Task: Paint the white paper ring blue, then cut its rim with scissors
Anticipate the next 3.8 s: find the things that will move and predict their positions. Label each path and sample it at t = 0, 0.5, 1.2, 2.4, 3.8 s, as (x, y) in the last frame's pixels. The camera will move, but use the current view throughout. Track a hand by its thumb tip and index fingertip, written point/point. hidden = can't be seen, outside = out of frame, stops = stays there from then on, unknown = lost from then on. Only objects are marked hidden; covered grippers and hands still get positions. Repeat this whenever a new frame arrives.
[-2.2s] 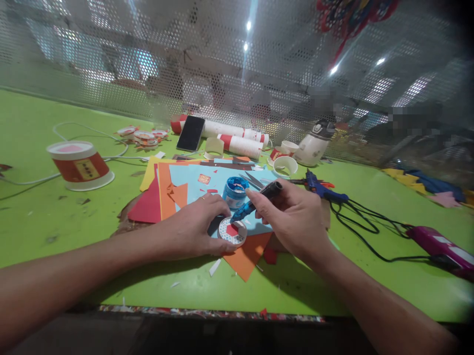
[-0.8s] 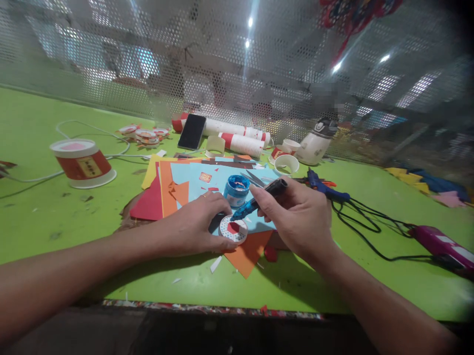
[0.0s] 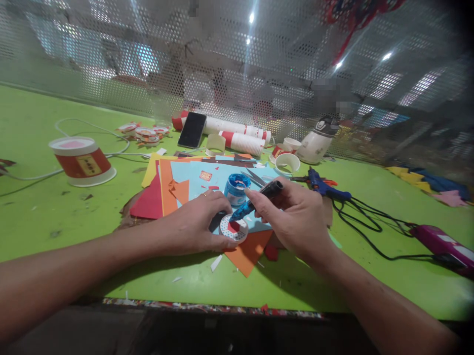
black pen coated in blue paint: (256, 200) (270, 193) (258, 199) (269, 190) (258, 176)
left hand: (237, 244)/(232, 222) (239, 243)/(231, 221) (239, 242)/(231, 222) (237, 243)/(232, 221) (235, 243)/(239, 205)
right hand: (247, 193)/(259, 209) (265, 179)/(274, 199) (251, 189)/(263, 208) (269, 173)/(277, 194) (268, 158)/(262, 177)

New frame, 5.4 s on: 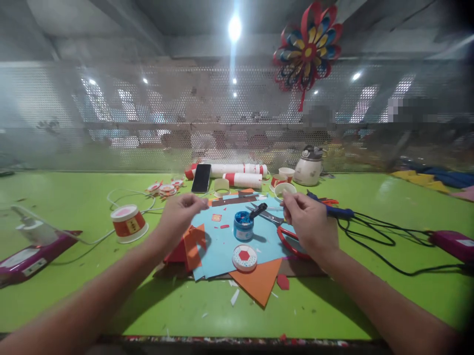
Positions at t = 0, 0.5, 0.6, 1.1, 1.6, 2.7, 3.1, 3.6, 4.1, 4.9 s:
black smartphone: (201, 177) (203, 176) (203, 176) (203, 176) (203, 176) (249, 227) (262, 238) (261, 252) (255, 253) (242, 251)
right hand: (280, 190)/(285, 209) (282, 193)/(280, 193) (282, 194)/(280, 194) (281, 195)/(278, 195) (283, 198)/(278, 196) (279, 212)/(267, 242) (287, 208)/(267, 217) (283, 216)/(269, 228) (278, 220)/(273, 244) (241, 287)/(243, 224)

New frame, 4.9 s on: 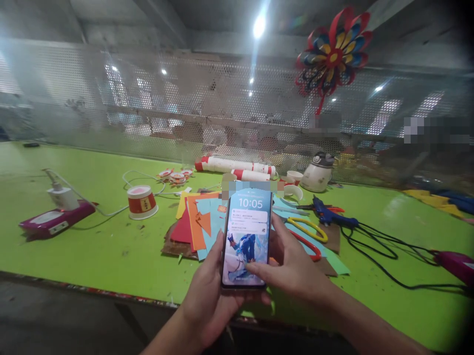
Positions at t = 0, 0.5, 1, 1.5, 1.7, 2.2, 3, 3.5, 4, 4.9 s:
black smartphone: (247, 238) (248, 238) (247, 234) (249, 234) (242, 233) (241, 233) (242, 233) (242, 233) (242, 234) (231, 231)
left hand: (227, 233)/(261, 238) (228, 234)/(266, 243) (228, 233)/(261, 238) (230, 235)/(251, 229) (225, 234)/(256, 238) (224, 234)/(255, 238) (225, 233)/(254, 235) (225, 234)/(254, 235) (223, 233)/(255, 233) (214, 228)/(246, 222)
right hand: (244, 267)/(250, 214) (258, 228)/(249, 217) (246, 246)/(250, 214) (245, 236)/(250, 217) (249, 244)/(245, 218) (245, 252)/(244, 216) (241, 251)/(245, 217) (242, 253)/(244, 217) (246, 241)/(244, 217) (272, 303)/(249, 250)

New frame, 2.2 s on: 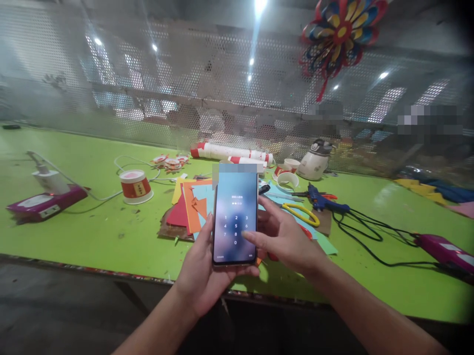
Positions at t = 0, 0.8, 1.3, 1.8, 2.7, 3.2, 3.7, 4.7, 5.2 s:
left hand: (219, 217)/(250, 220) (220, 216)/(249, 217) (221, 217)/(249, 218) (218, 216)/(250, 216) (209, 211)/(241, 205) (209, 214)/(246, 217) (212, 214)/(249, 219) (216, 217)/(241, 214) (218, 216)/(242, 208)
right hand: (240, 233)/(239, 200) (235, 232)/(240, 201) (236, 233)/(240, 200) (241, 222)/(239, 201) (263, 277)/(243, 229) (274, 269)/(258, 221) (274, 244)/(265, 220) (245, 221)/(255, 178) (222, 226)/(225, 186)

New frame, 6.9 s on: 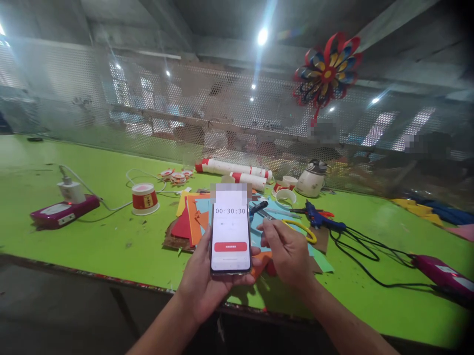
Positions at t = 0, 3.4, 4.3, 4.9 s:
black smartphone: (230, 229) (217, 168) stops
left hand: (217, 227)/(249, 232) (211, 162)/(207, 160) (229, 224)/(229, 228) (226, 216)/(225, 220)

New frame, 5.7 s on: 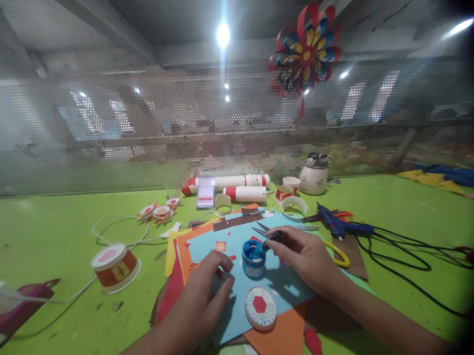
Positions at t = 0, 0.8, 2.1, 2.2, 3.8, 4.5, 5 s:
black pen coated in blue paint: (268, 244) (268, 240) (274, 237) (276, 237) (294, 234) (299, 247) (296, 253)
left hand: (230, 277)/(230, 277) (237, 276)/(236, 248) (259, 268)/(248, 224) (259, 268)/(248, 224) (237, 290)/(235, 280) (263, 325)/(257, 276) (267, 334)/(263, 282)
right hand: (267, 243)/(266, 242) (267, 236)/(268, 246) (276, 226)/(280, 236) (277, 226)/(281, 235) (306, 209)/(309, 226) (308, 229)/(312, 237) (304, 233)/(307, 241)

